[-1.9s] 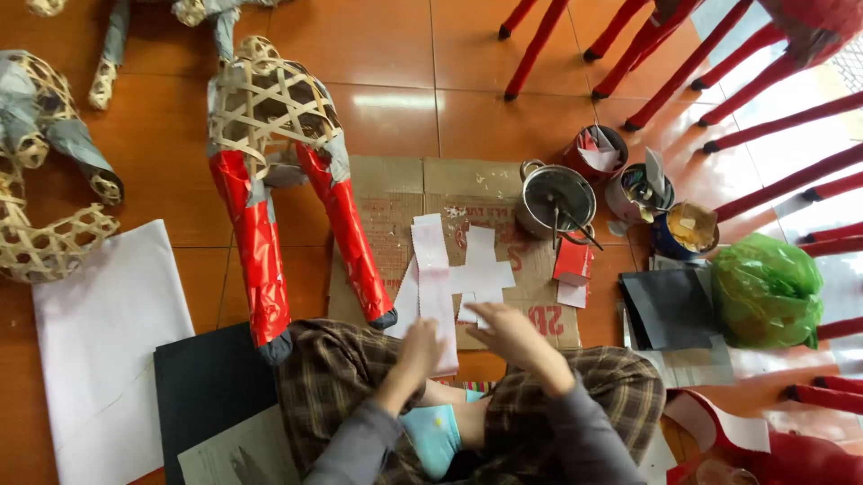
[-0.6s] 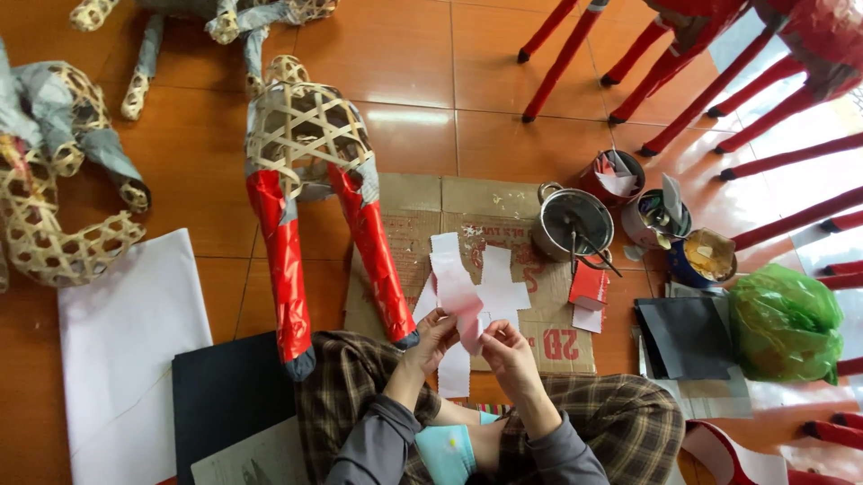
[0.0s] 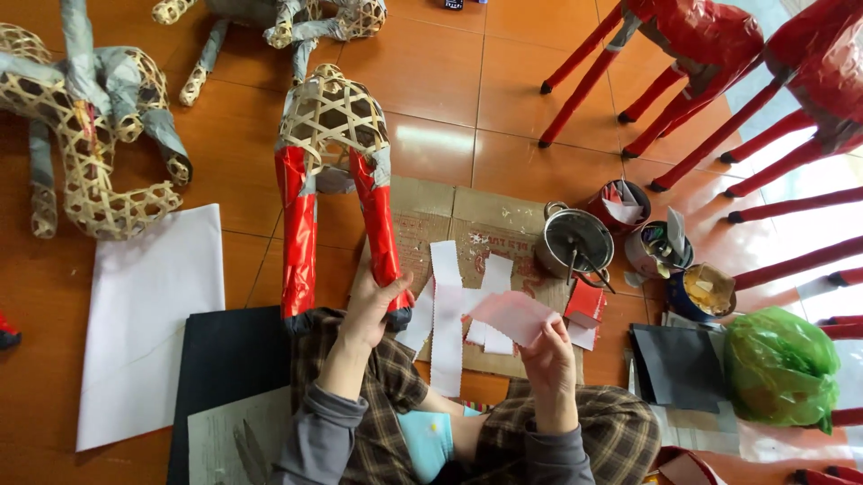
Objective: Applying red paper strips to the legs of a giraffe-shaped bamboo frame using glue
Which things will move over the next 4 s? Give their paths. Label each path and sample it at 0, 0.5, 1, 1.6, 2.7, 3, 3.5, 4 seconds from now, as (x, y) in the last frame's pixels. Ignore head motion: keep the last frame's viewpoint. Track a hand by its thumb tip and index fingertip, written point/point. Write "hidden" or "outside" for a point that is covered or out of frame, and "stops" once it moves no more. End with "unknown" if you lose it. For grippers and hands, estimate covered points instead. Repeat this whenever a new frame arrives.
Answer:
bamboo giraffe frame with red legs: (334, 164) (373, 223) (364, 224) (368, 216) (385, 213) (388, 212) (372, 208) (381, 208)
red paper strip with white back: (512, 315) (480, 299) (440, 272) (410, 244) (378, 241) (377, 240) (385, 213) (428, 223)
left hand: (413, 273)/(380, 225) (404, 358)/(417, 324) (390, 251)/(414, 245) (373, 248)/(394, 266) (367, 235)/(376, 255) (378, 237)/(406, 243) (388, 212)/(383, 201) (410, 235)/(381, 209)
right hand: (545, 325)/(549, 331) (510, 297)/(513, 298) (467, 278)/(468, 270) (435, 226)/(434, 231) (394, 273)/(389, 247) (394, 258)/(391, 248) (395, 267)/(395, 237) (444, 226)/(443, 229)

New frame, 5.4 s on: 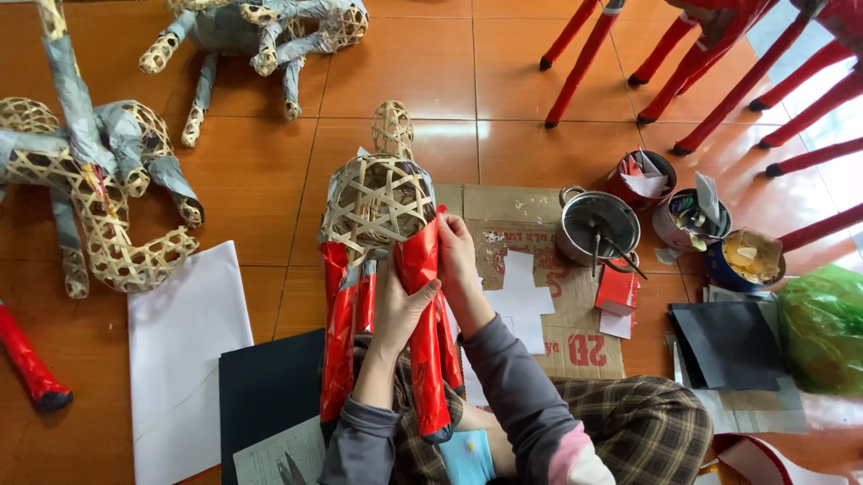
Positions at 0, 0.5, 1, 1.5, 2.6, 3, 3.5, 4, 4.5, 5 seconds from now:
bamboo giraffe frame with red legs: (382, 245) (371, 243) (362, 248) (353, 240) (340, 202) stops
red paper strip with white back: (419, 253) (413, 251) (408, 276) (397, 256) (379, 197) stops
red paper strip with white back: (473, 377) (473, 377) (473, 377) (473, 377) (464, 296) (467, 310) (471, 308) (471, 310) (469, 314) (473, 317)
thin glue brush: (596, 253) (596, 253) (596, 253) (596, 253) (596, 253) (596, 253) (608, 236) (573, 242) (565, 250) (470, 276)
left hand: (450, 279)/(397, 238) (440, 278)/(386, 238) (436, 307)/(376, 260) (451, 377)/(413, 320) (479, 314)/(481, 331) (472, 345)/(472, 346) (473, 340)/(476, 343) (474, 341)/(478, 342) (476, 345)/(470, 346) (483, 350)/(478, 350)
right hand: (437, 215)/(435, 222) (428, 197)/(424, 198) (378, 242)/(389, 176) (369, 236)/(385, 168) (470, 346)/(471, 339) (495, 337)/(499, 337) (599, 264)/(614, 245) (572, 269)/(575, 264) (574, 276)/(564, 271) (497, 304)/(482, 293)

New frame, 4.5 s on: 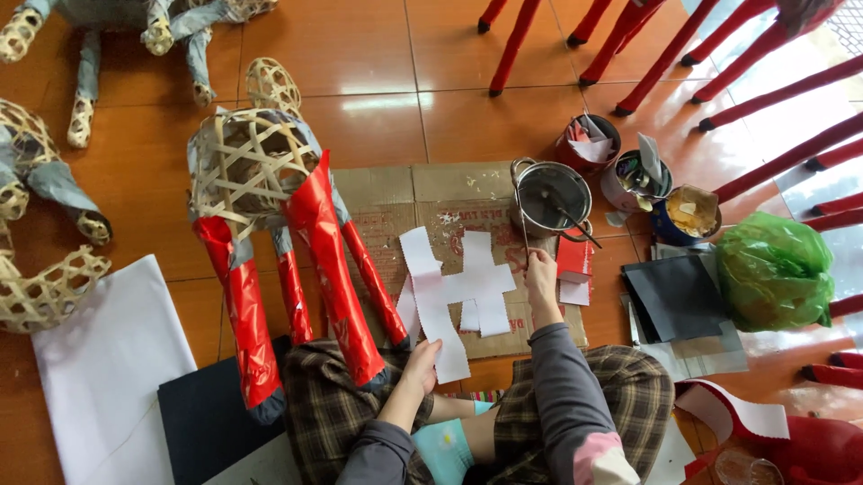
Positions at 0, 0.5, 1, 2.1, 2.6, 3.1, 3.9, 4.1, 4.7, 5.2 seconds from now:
red paper strip with white back: (433, 303) (435, 305) (430, 301) (431, 288) (448, 325) (455, 328) (459, 316) (492, 331) (516, 363) outside
thin glue brush: (523, 229) (430, 268) (435, 306) (504, 384) (447, 275) (447, 263) (579, 228) stops
left hand: (443, 336)/(437, 336) (451, 341)/(446, 339) (452, 344)/(446, 346) (440, 332)/(449, 334) (457, 365)/(458, 363) (461, 367)/(451, 370) (450, 328)/(467, 324) (475, 315)/(490, 309) (475, 366)/(475, 299) (267, 473)/(255, 464)
right hand: (534, 254)/(524, 251) (461, 293)/(443, 283) (465, 341)/(452, 326) (550, 439)/(529, 405) (469, 314)/(459, 292) (471, 297)/(459, 277) (546, 297)/(512, 324) (512, 355)/(501, 369) (551, 377)/(539, 350) outside

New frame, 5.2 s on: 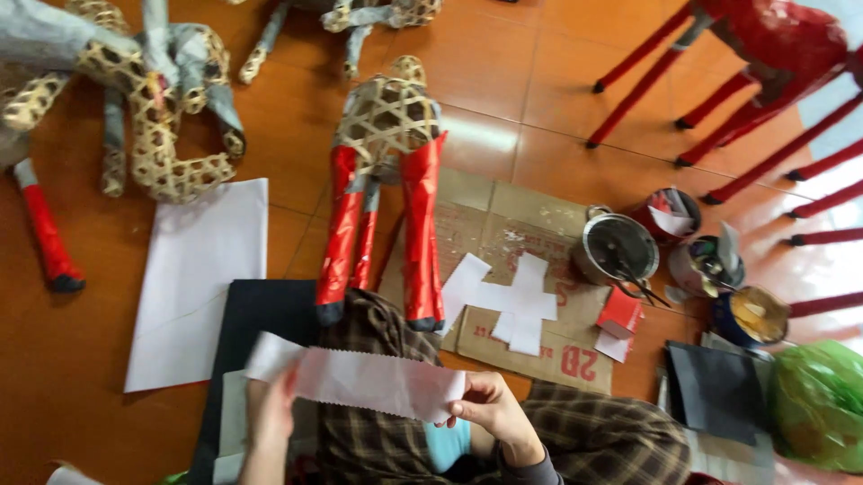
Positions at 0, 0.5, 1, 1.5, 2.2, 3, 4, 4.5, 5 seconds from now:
bamboo giraffe frame with red legs: (387, 159) (387, 159) (387, 159) (387, 159) (378, 145) (385, 137) (400, 136) stops
red paper strip with white back: (361, 380) (380, 282) (376, 182) (382, 172) (404, 189) (398, 159) (363, 147) (365, 153) (367, 156)
left hand: (295, 363)/(288, 354) (326, 255)/(334, 247) (304, 177)/(302, 185) (327, 163)/(324, 170) (370, 180)/(376, 170) (376, 172)/(381, 167) (337, 132)/(343, 134) (348, 131)/(358, 125) (357, 121)/(349, 113)
right hand: (451, 409)/(449, 413) (422, 278)/(414, 276) (431, 161)/(428, 168) (429, 166)/(428, 167) (439, 192)/(434, 192) (411, 137)/(406, 143) (380, 162)/(390, 143) stops

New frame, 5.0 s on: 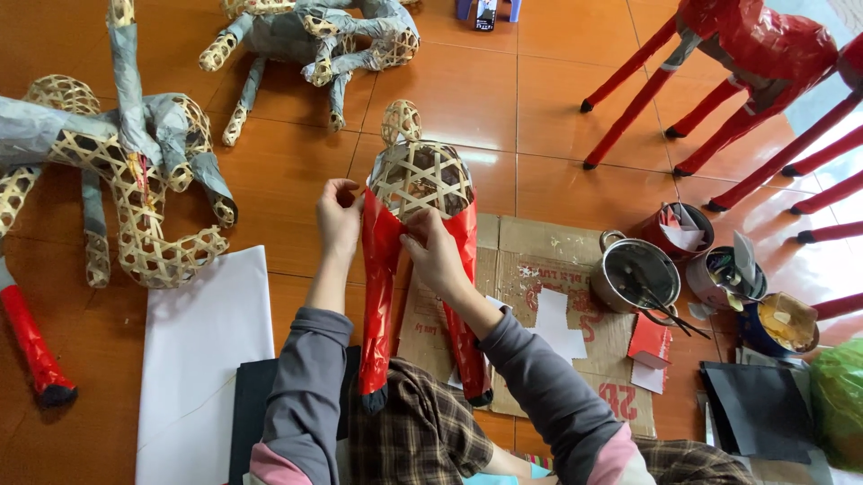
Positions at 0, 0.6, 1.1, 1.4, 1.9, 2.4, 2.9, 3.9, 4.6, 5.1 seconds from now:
bamboo giraffe frame with red legs: (421, 213) (426, 207) (425, 207) (423, 209) (420, 208) (416, 223) (418, 220) (398, 222) stops
shorter red paper strip with white back: (495, 304) (495, 304) (495, 304) (495, 304) (495, 304) (495, 304) (495, 304) (501, 322) (533, 326) (576, 366)
left hand: (367, 196)/(358, 189) (361, 194)/(378, 191) (356, 175)/(374, 200) (365, 196)/(377, 183) (357, 177)/(371, 178) (332, 262)/(337, 246) (396, 367)/(372, 314) (514, 357)/(512, 335) (544, 325)/(530, 304) (574, 406)/(566, 383)
right hand: (400, 238)/(408, 221) (402, 227)/(406, 215) (397, 223)/(403, 217) (388, 219)/(402, 215) (382, 218)/(397, 216) (436, 259)/(424, 241) (458, 371)/(464, 334) (611, 378)/(603, 368) (588, 370)/(583, 350) (595, 333)/(595, 329)

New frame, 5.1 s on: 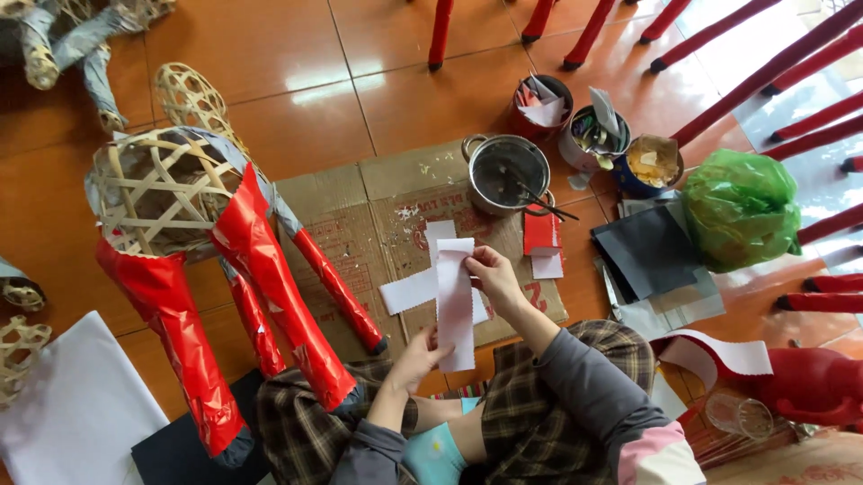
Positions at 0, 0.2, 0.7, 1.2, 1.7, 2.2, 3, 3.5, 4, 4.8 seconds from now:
shorter red paper strip with white back: (456, 304) (426, 283) (409, 293) (412, 296) (414, 293) (415, 298) stops
thin glue brush: (539, 202) (539, 202) (519, 201) (485, 215) (464, 259) (403, 274) (440, 371) (424, 293) (428, 276) (513, 207)
left hand: (460, 347)/(452, 325) (424, 321)/(423, 312) (409, 320)/(415, 317) (413, 321)/(408, 314) (414, 316)/(413, 311) (421, 325)/(414, 323) (414, 329)/(411, 330) (422, 332)/(420, 335) (413, 361)/(417, 345) (416, 352)/(416, 350)
right hand: (466, 262)/(465, 258) (479, 228)/(477, 208) (543, 231)/(528, 214) (493, 249)/(491, 245) (467, 288)/(462, 273) (432, 312)/(421, 292) (478, 418)/(466, 392) (446, 340)/(443, 311) (451, 319)/(446, 295) (488, 287)/(479, 279)

